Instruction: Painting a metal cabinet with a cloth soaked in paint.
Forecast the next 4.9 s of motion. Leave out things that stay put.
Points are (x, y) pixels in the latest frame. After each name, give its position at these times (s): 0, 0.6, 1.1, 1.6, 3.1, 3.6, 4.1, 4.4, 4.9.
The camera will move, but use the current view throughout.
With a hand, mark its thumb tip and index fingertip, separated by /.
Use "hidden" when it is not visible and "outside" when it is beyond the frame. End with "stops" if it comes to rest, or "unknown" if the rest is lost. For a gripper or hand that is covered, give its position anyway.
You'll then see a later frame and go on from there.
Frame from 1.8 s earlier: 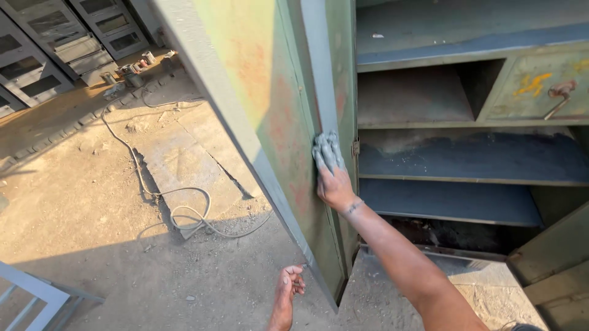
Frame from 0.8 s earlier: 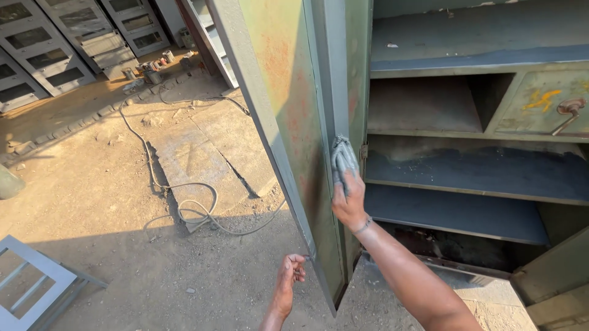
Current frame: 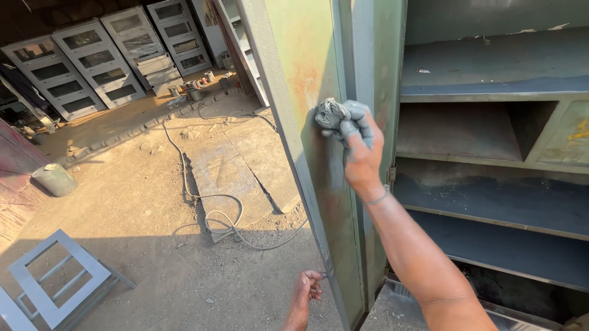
paint-soaked grey cloth: (330, 115) (326, 119) (317, 127) (289, 81) (313, 43) (282, 1) (321, 132) (315, 126) (287, 102)
green metal cabinet door: (336, 156) (336, 160) (332, 161) (329, 163) (329, 154) (326, 157) (320, 150) (321, 150) (314, 149)
left hand: (303, 275)/(318, 275) (308, 277)/(322, 278) (306, 278)/(317, 277) (308, 281)/(320, 280) (301, 271)/(313, 270) (300, 273)/(312, 272) (291, 272)/(305, 269) (294, 271)/(308, 271) (297, 274)/(311, 273)
right hand: (343, 122)/(338, 108) (333, 112)/(341, 100) (314, 144)/(313, 115) (306, 113)/(294, 78) (309, 83)/(292, 56) (289, 62)/(271, 30) (312, 166)/(317, 142) (308, 164)/(313, 136) (298, 157)/(295, 135)

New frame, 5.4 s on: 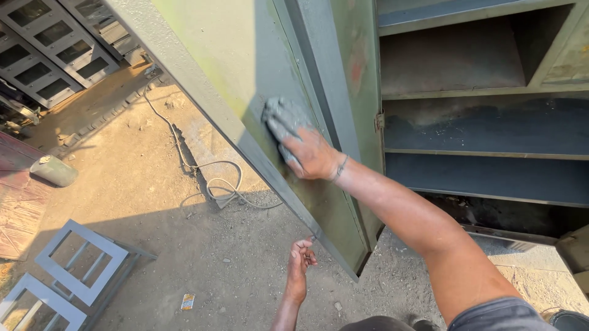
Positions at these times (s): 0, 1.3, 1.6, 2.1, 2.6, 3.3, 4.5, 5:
paint-soaked grey cloth: (279, 116) (322, 175) (343, 185) (329, 174) (323, 171) (309, 163) (348, 174) (379, 58)
green metal cabinet door: (293, 124) (295, 121) (298, 120) (296, 120) (294, 121) (297, 121) (285, 125) (279, 127)
left hand: (293, 251)/(310, 246) (286, 247)/(308, 241) (290, 249)/(312, 243) (293, 248)/(315, 245) (292, 249)/(313, 244) (292, 250)/(311, 245) (288, 254)/(306, 247) (294, 267)/(312, 257)
right hand: (297, 164)/(284, 142) (325, 200)/(324, 182) (337, 192)/(337, 171) (323, 186)/(328, 178) (316, 180)/(322, 173) (300, 177)/(306, 165) (344, 175)/(346, 165) (367, 67)/(365, 59)

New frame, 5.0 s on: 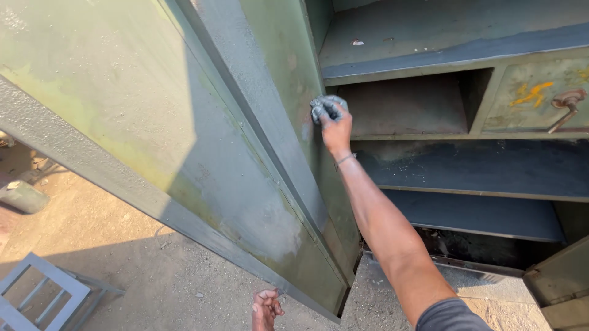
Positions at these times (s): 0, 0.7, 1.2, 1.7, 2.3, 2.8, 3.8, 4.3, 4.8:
paint-soaked grey cloth: (324, 109) (314, 117) (320, 116) (314, 102) (305, 94) (317, 108) (295, 81) (330, 159) (421, 283)
green metal cabinet door: (244, 161) (243, 171) (248, 170) (250, 168) (250, 167) (236, 163) (241, 163) (230, 170) (240, 189)
left hand: (251, 304)/(272, 293) (248, 307)/(269, 294) (249, 305)/(271, 292) (250, 304)/(272, 291) (247, 303)/(269, 292) (244, 306)/(265, 293) (249, 299)/(270, 288) (245, 302)/(266, 290) (233, 311)/(260, 299)
right hand: (313, 115)/(312, 108) (311, 117)/(311, 114) (313, 115)/(312, 109) (306, 97)/(304, 90) (300, 96)/(299, 86) (311, 113)/(311, 105) (292, 80)/(291, 65) (325, 153)/(325, 151) (426, 277)/(419, 267)

